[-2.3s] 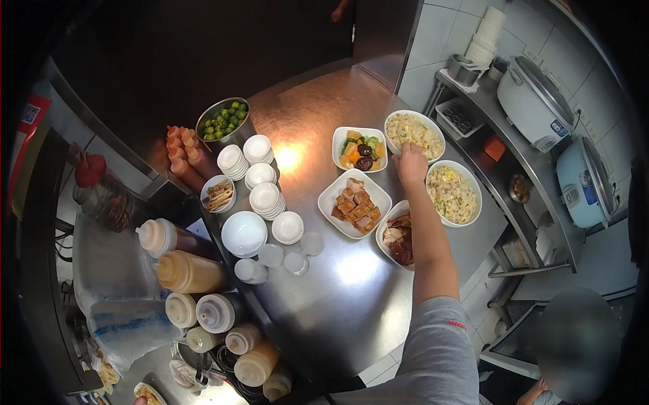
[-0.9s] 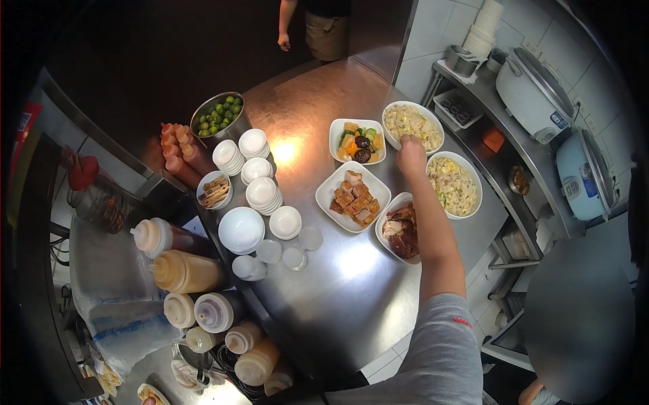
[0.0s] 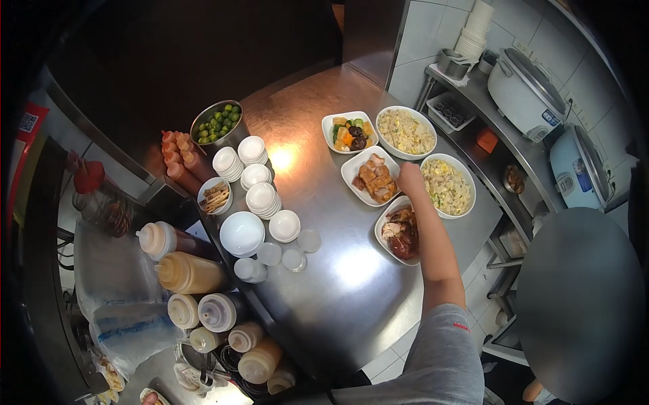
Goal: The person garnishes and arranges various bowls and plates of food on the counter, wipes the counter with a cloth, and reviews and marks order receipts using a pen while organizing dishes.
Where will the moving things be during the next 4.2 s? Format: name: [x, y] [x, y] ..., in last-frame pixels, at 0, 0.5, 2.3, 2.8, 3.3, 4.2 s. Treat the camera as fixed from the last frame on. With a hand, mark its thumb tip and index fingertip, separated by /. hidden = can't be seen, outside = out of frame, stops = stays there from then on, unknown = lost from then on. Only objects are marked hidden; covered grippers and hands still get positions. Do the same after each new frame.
white plate with brown omelette: hidden outside hidden hidden outside [195, 397]
left hand: outside/[153, 395] outside unknown
right hand: [399, 177]/[400, 174] [397, 203]/[399, 192] unknown

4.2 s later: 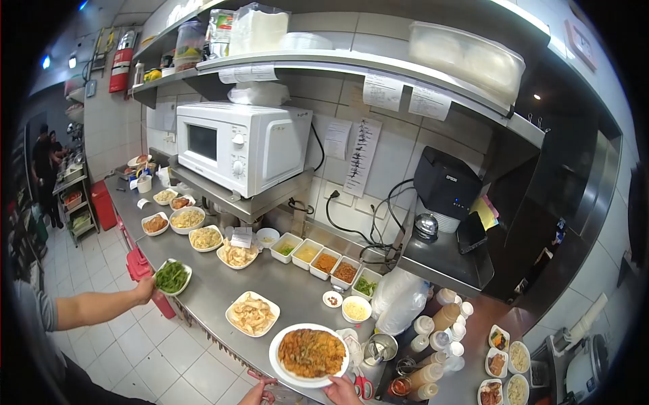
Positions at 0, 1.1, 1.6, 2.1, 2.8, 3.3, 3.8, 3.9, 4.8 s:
white plate with brown omelette: [309, 354] [311, 325] [311, 325] [311, 325] [312, 324] [317, 336] [329, 360] [341, 373] [538, 324]
serving spoon with brown handle: hidden hidden [196, 323] [178, 323] [236, 319] [263, 305] [296, 327] [303, 333] [528, 297]
white paper order receipt: hidden [216, 354] [203, 334] [183, 345] [215, 344] [233, 318] [250, 331] [247, 337] [386, 380]
left hand: [262, 382]/[273, 382] [205, 339]/[205, 338] [189, 321]/[195, 319] [175, 329]/[176, 327] [224, 314]/[230, 313] [245, 298]/[248, 298] [276, 314]/[278, 309] [277, 318]/[280, 309] [399, 353]/[384, 333]
right hand: [330, 376]/[327, 368] [324, 386]/[325, 385] [324, 386]/[328, 385] [326, 384]/[326, 383] [312, 345]/[322, 344] [328, 361]/[340, 352] [344, 396]/[360, 382] outside/[374, 394] [542, 344]/[546, 339]

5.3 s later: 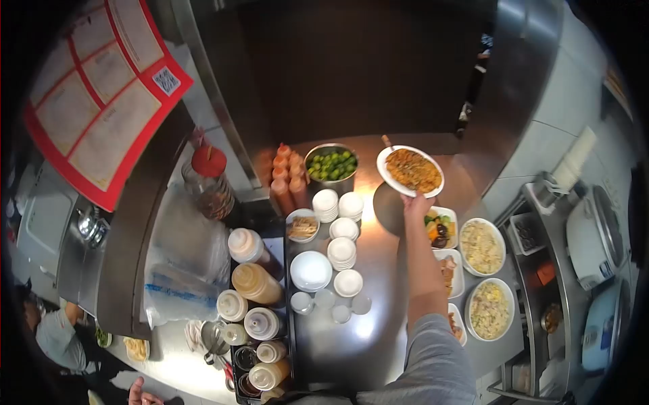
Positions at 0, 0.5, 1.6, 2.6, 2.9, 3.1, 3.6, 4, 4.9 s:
white plate with brown omelette: [411, 171] [398, 181] stops
square dish of crispy pork: [449, 273] [449, 273] [449, 273] [449, 273] [449, 273] [449, 273] [442, 275] [448, 305] [449, 303]
square dish of roast chicken: [455, 326] [455, 326] [455, 326] [455, 326] [444, 336] [450, 352] [458, 352] stops
square dish of mixed vegetables: [439, 229] [439, 229] [439, 229] [439, 229] [439, 229] [439, 229] [439, 229] [439, 229] [434, 247]
round bowl of fried rice: [490, 310] [490, 310] [490, 310] [491, 311] [489, 310] [494, 318] [499, 324] stops
serving spoon with brown handle: [387, 143] [377, 157] stops
white paper order receipt: hidden hidden hidden [397, 384] [408, 379] [411, 388] [414, 318] [417, 335] [416, 282]
left hand: [151, 395]/[146, 378] [155, 381]/[146, 360] [162, 395]/[152, 374] [419, 359]/[412, 343] [422, 355]/[417, 332] [424, 369]/[423, 344] [424, 293]/[416, 275] [421, 317]/[417, 299] [420, 257]/[415, 249]
right hand: [417, 190]/[429, 187] [403, 198]/[406, 194] [383, 336]/[378, 324] [511, 323]/[514, 313] [511, 312]/[515, 300] [514, 317]/[518, 305] [505, 257]/[504, 248] [502, 254]/[502, 246] [504, 262]/[506, 249]

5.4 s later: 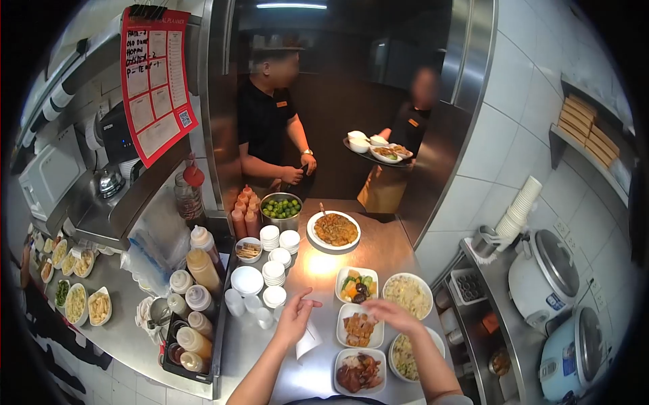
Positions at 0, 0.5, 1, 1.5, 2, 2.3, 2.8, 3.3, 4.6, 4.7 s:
white paper order receipt: [307, 340] [223, 384] hidden hidden hidden [240, 370] [212, 388] [182, 380] [60, 294] [50, 284]
left hand: [311, 304]/[310, 293] [217, 348]/[224, 337] [215, 349]/[220, 341] [215, 344]/[221, 335] [226, 342]/[229, 336] [229, 342]/[236, 338] [200, 358]/[207, 352] [182, 354]/[190, 345] [65, 318]/[59, 294] [54, 306]/[48, 282]
right hand: [373, 314]/[367, 306] [271, 345]/[261, 328] [313, 257]/[322, 250] [311, 265]/[313, 266] [404, 205]/[401, 212] [416, 204]/[413, 202] [261, 234]/[268, 221] [221, 382]/[217, 367] [135, 331]/[137, 314] [113, 326]/[113, 312]

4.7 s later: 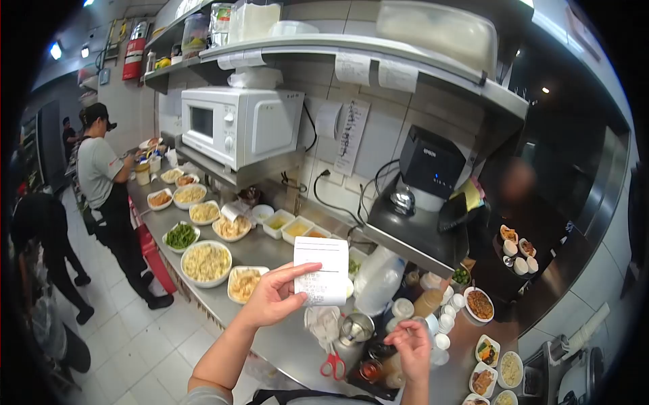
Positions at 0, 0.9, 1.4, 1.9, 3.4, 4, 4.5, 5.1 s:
white paper order receipt: [320, 270] [268, 205] [221, 235] [278, 264] [281, 285] [275, 323] [281, 326] [282, 322]
curled paper order receipt: [353, 69] [353, 69] [353, 69] [265, 254] hidden hidden hidden hidden
red and clear pen: hidden hidden hidden hidden [328, 281] [313, 296] [306, 301] [293, 309]
left hand: [306, 297]/[320, 267] [252, 221]/[266, 188] [202, 241]/[216, 232] [262, 257]/[270, 259] [274, 285]/[287, 274] [274, 332]/[277, 313] stops
right hand: [397, 340]/[403, 326] [328, 195]/[325, 182] [305, 136]/[311, 119] [283, 269]/[292, 255] [293, 282]/[295, 274] [327, 306]/[330, 306] [299, 320]/[304, 322] [293, 304]/[288, 303]

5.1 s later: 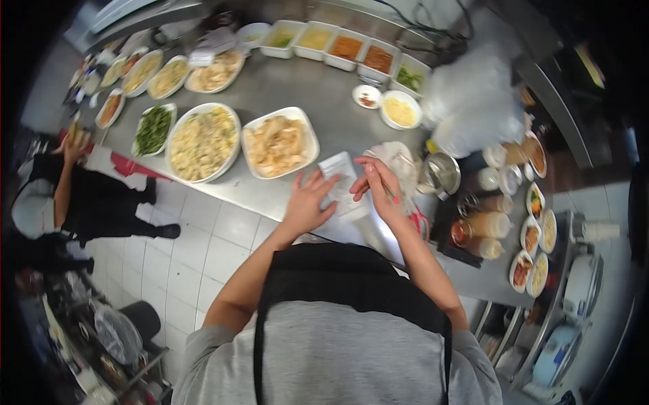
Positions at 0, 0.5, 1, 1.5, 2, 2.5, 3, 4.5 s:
square dish of pale fried pieces: [280, 143] [280, 143] [335, 124] [532, 280] [508, 259] [508, 253] stops
white paper order receipt: [345, 187] [345, 201] [350, 197] [347, 186] [348, 187] [341, 177] [342, 176] hidden
red and clear pen: [377, 182] [320, 143] [386, 173] hidden hidden hidden [371, 216] [364, 212]
right hand: [368, 167]/[355, 163] [317, 139]/[322, 130] [384, 144]/[375, 133] [531, 305]/[532, 296] [503, 272]/[499, 267] [537, 253]/[539, 228] [358, 211]/[358, 209] [354, 206]/[350, 204]

